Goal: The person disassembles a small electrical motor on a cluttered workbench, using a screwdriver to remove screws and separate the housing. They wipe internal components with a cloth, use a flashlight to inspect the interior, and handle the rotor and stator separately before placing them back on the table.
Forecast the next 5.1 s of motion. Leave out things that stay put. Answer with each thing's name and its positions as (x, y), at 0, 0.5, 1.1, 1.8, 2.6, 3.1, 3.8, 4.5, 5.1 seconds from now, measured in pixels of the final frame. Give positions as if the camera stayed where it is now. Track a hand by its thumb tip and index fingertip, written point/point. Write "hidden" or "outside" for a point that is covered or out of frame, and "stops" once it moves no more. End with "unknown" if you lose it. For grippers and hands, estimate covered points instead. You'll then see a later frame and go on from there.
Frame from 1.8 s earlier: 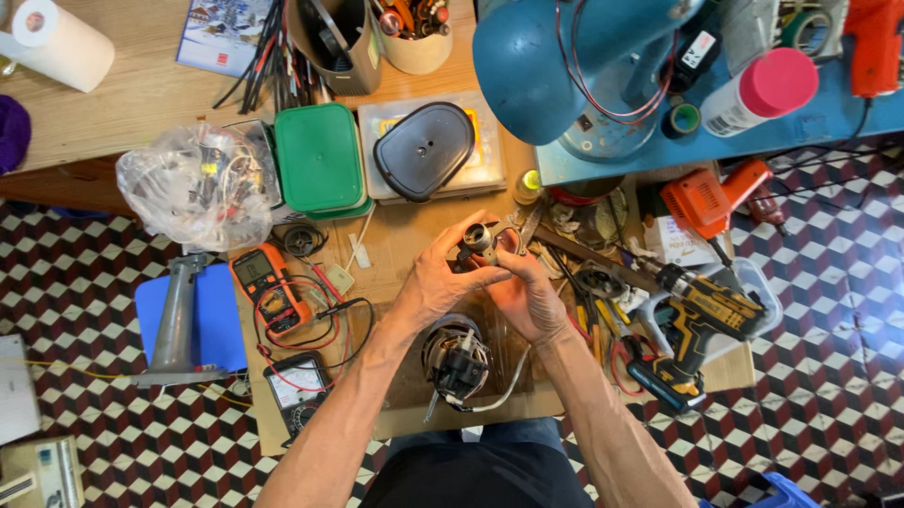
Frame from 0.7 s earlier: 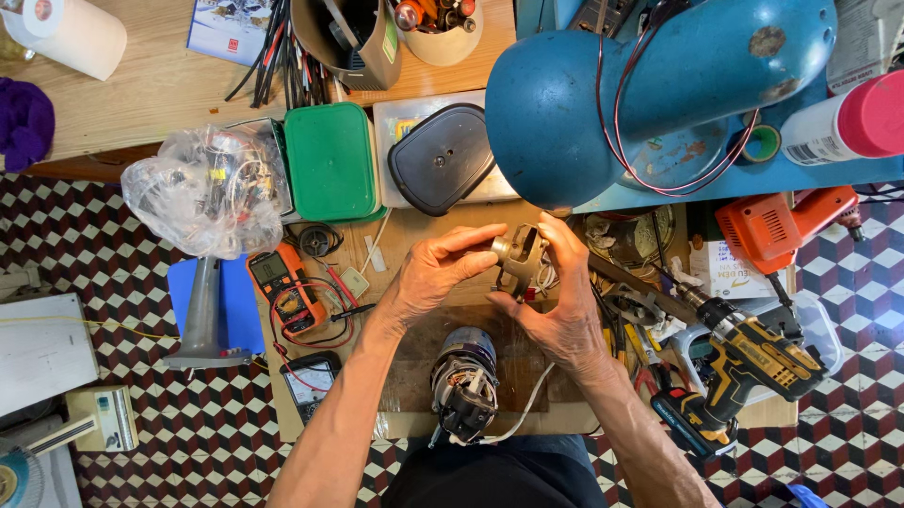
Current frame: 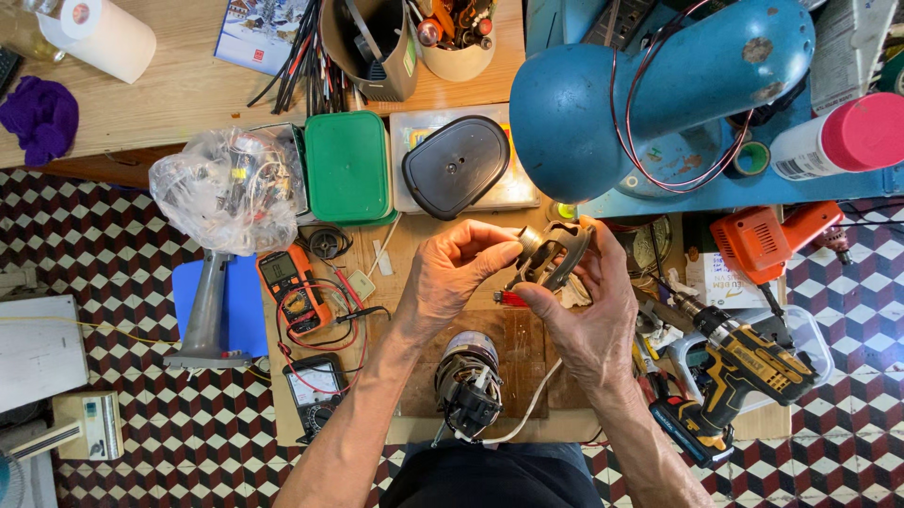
round metal motor end housing with rod: (551, 255) (542, 269) (532, 279) (516, 278) (483, 263) (489, 258) (478, 261) (479, 280) (490, 288)
crumpled white tissue: (572, 292) (572, 292) (572, 292) (572, 292) (572, 292) (566, 257) (565, 270) (488, 264) (488, 290)
left hand: (506, 251)/(511, 242) (507, 250)/(513, 244) (527, 292)/(521, 236) (514, 290)/(511, 254) (483, 271)/(475, 247) (488, 268)/(480, 241) (455, 258)/(478, 252) (448, 280)/(472, 275) (460, 294)/(477, 273)
right hand: (516, 291)/(585, 217) (565, 253)/(565, 269) (591, 248)/(536, 239) (560, 249)/(509, 253) (572, 299)/(582, 304) (565, 286)/(571, 287) (568, 287)/(572, 277) (490, 283)/(492, 266) (490, 294)/(492, 283)

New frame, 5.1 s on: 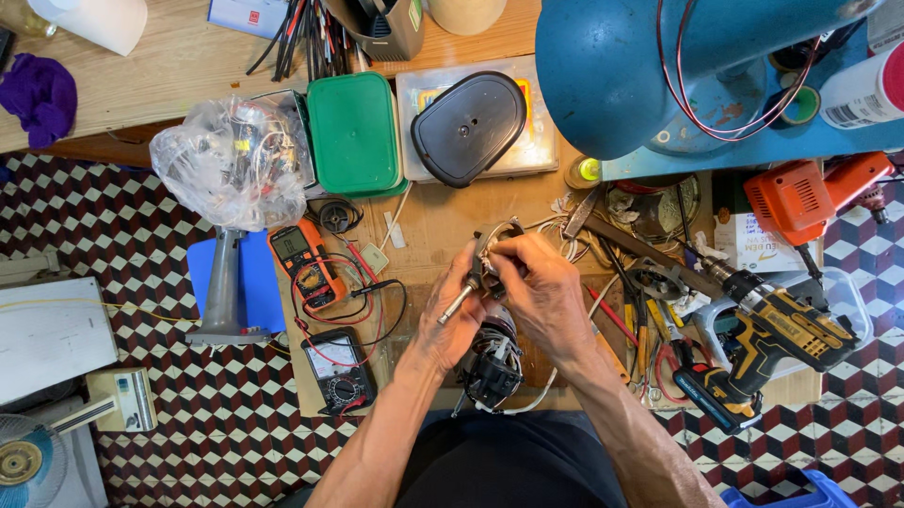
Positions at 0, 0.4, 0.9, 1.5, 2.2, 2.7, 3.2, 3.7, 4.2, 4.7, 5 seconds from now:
round metal motor end housing with rod: (494, 257) (487, 253) (480, 264) (480, 268) (479, 272) (480, 258) (479, 263) (478, 270) (482, 270) (486, 270) (483, 260)
crumpled white tissue: (489, 258) (484, 258) (471, 271) (490, 274) (484, 272) (479, 270) (501, 248) (477, 263) stops
left hand: (463, 264)/(481, 241) (442, 249)/(479, 244) (456, 238)/(483, 254) (472, 260)/(480, 251) (472, 268)/(479, 249) (437, 235)/(491, 235) (426, 240)/(481, 244) (436, 237)/(486, 247) (447, 234)/(490, 263) (450, 236)/(486, 271) (472, 260)/(476, 241)
right hand: (494, 262)/(497, 252) (488, 271)/(488, 254) (477, 284)/(479, 271) (489, 268)/(486, 269) (497, 256)/(494, 256) (488, 272)/(490, 253) (515, 254)/(516, 246) (488, 280)/(487, 264) (490, 271)/(494, 256) (490, 280)/(495, 267) (485, 266)/(484, 274)

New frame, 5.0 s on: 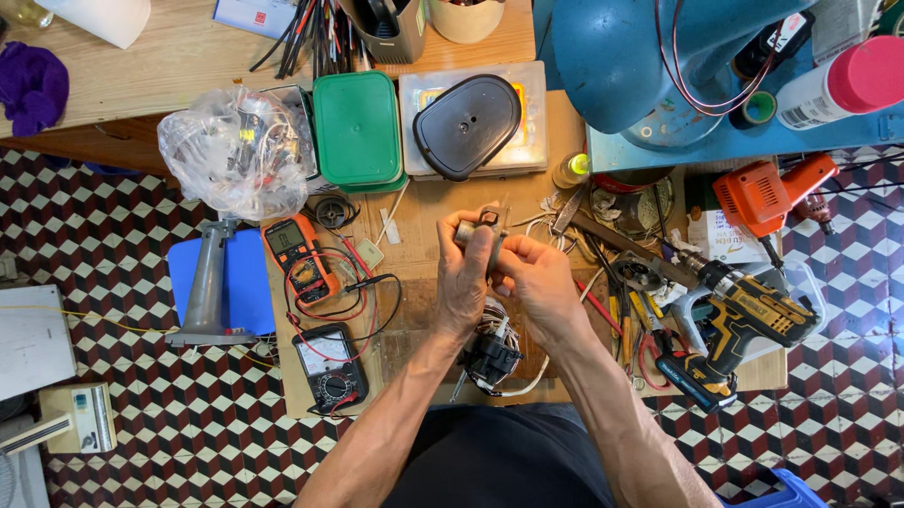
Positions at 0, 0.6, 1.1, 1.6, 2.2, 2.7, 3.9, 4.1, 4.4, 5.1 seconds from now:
round metal motor end housing with rod: (487, 237) (481, 243) (484, 229) (490, 226) (495, 227) (519, 199) (526, 201) (531, 190) (531, 180) (513, 217)
crumpled white tissue: (486, 240) (484, 235) (567, 229) (532, 217) (494, 221) (576, 189) (564, 188) (599, 192) (600, 184) (579, 221)
left hand: (479, 232)/(479, 223) (444, 207)/(491, 240) (438, 201)/(516, 212) (444, 201)/(510, 205) (461, 202)/(497, 214) (475, 171)/(539, 183) (488, 178)/(533, 185) (487, 161)/(559, 180) (484, 153)/(560, 167) (554, 237)/(504, 186)
right hand: (489, 244)/(487, 253) (494, 248)/(492, 245) (581, 232)/(582, 224) (533, 223)/(542, 211) (503, 221)/(500, 212) (585, 191)/(589, 179) (570, 191)/(576, 193) (610, 194)/(613, 193) (611, 188)/(618, 184) (588, 220)/(596, 214)

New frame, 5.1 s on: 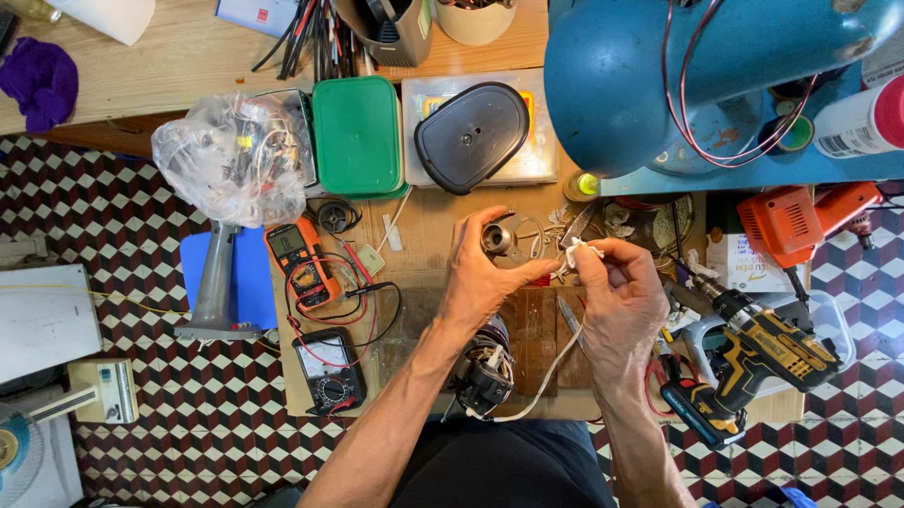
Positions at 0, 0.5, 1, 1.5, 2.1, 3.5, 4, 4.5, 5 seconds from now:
round metal motor end housing with rod: (508, 241) (495, 270) (460, 288) (441, 297) (434, 293) (404, 324) (443, 295) (427, 304) (417, 320)
crumpled white tissue: (575, 254) (531, 279) (492, 273) (483, 268) (433, 309) hidden hidden hidden (472, 297)
left hand: (550, 265)/(501, 208) (535, 306)/(484, 233) (422, 257)/(447, 252) (407, 282)/(429, 269) (421, 281)/(438, 257) (404, 359)/(372, 252) (408, 255)/(461, 244) (405, 284)/(412, 238) (414, 321)/(401, 256)
right hand: (584, 255)/(593, 247) (538, 278)/(540, 271) (500, 275)/(502, 264) (487, 271)/(493, 258) (448, 315)/(439, 300) (456, 287)/(450, 287) (468, 316)/(456, 299) (469, 296)/(465, 294) (474, 296)/(476, 304)

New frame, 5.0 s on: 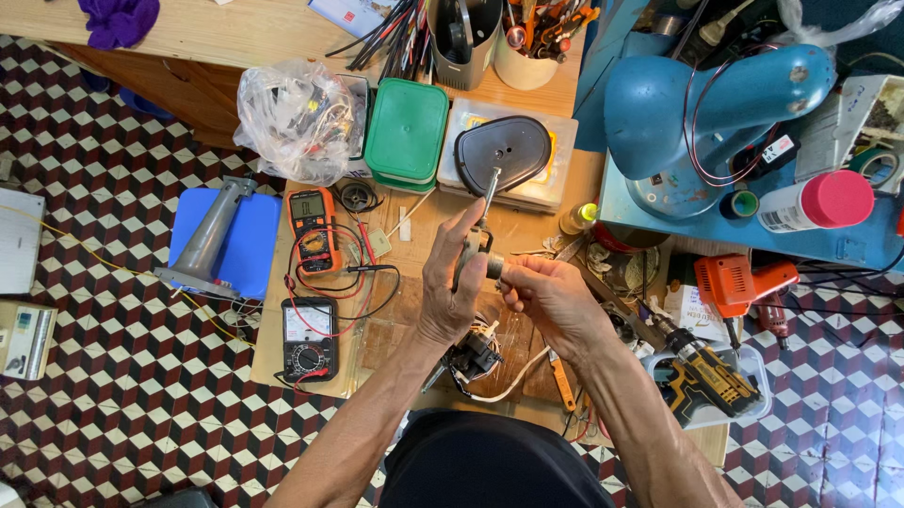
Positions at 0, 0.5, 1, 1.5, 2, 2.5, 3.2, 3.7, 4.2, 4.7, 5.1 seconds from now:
round metal motor end housing with rod: (477, 258) (489, 250) (496, 244) (498, 241) (499, 254) (495, 265) (499, 266) (496, 266) (496, 269) (502, 273) (470, 277)
crumpled white tissue: (504, 271) (535, 256) (547, 255) (546, 246) (533, 251) (545, 252) (544, 257) (539, 257) (512, 259) (517, 266) (492, 270)
left hand: (478, 256)/(477, 203) (466, 218)/(496, 211) (472, 208)/(514, 211) (476, 204)/(516, 207) (478, 212)/(518, 223) (481, 223)/(521, 241) (489, 222)/(519, 242) (487, 224)/(514, 241) (495, 229)/(519, 253) (499, 233)/(520, 257) (469, 239)/(457, 267)
right hand: (507, 270)/(505, 278) (548, 260)/(537, 259) (563, 254)/(547, 249) (550, 253)/(541, 240) (542, 265)/(539, 256) (557, 260)/(553, 255) (557, 266)/(552, 260) (552, 267)/(545, 262) (525, 270)/(525, 256) (524, 274)/(530, 249) (500, 277)/(497, 257)

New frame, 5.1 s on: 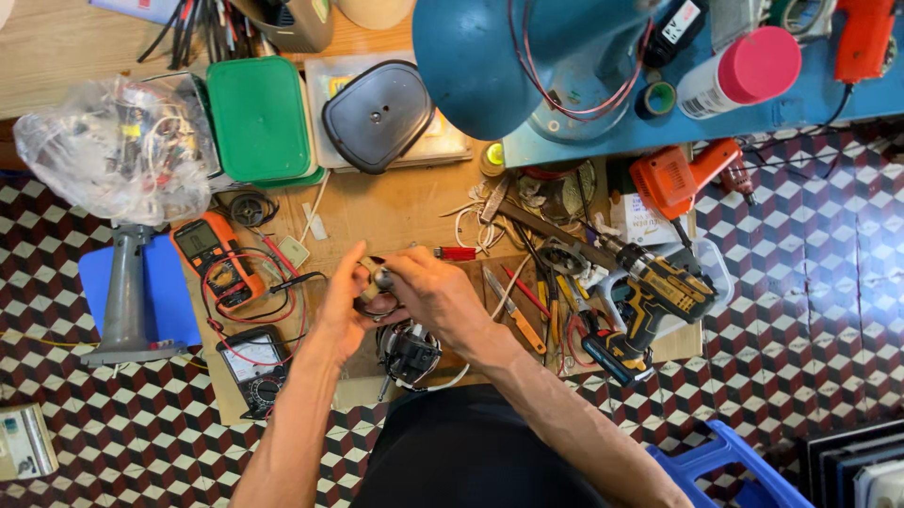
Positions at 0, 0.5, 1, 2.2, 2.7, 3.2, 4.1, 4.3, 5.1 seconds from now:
round metal motor end housing with rod: (374, 284) (374, 279) (379, 277) (399, 284) (387, 286) (387, 290) (380, 293) stops
crumpled white tissue: (383, 278) (390, 272) (401, 274) (405, 273) (391, 273) (390, 278) (380, 280) (371, 270) (390, 286)
thin steel forceps: hidden hidden (566, 342) (566, 342) (566, 342) (568, 352) (575, 373) (572, 406) (438, 329)
left hand: (356, 246)/(356, 280) (356, 241)/(387, 249) (355, 250)/(381, 243) (381, 247)/(418, 257) (362, 247)/(409, 253) (364, 250)/(409, 255) (339, 253)/(402, 263) (347, 264)/(396, 261) (366, 292)/(373, 246)
right hand: (395, 282)/(383, 262) (396, 280)/(400, 267) (407, 276)/(412, 266) (561, 351)/(571, 351) (563, 359)/(569, 364) (564, 362)/(585, 359) (562, 388)/(572, 387) (548, 428)/(556, 428) (435, 386)/(473, 340)

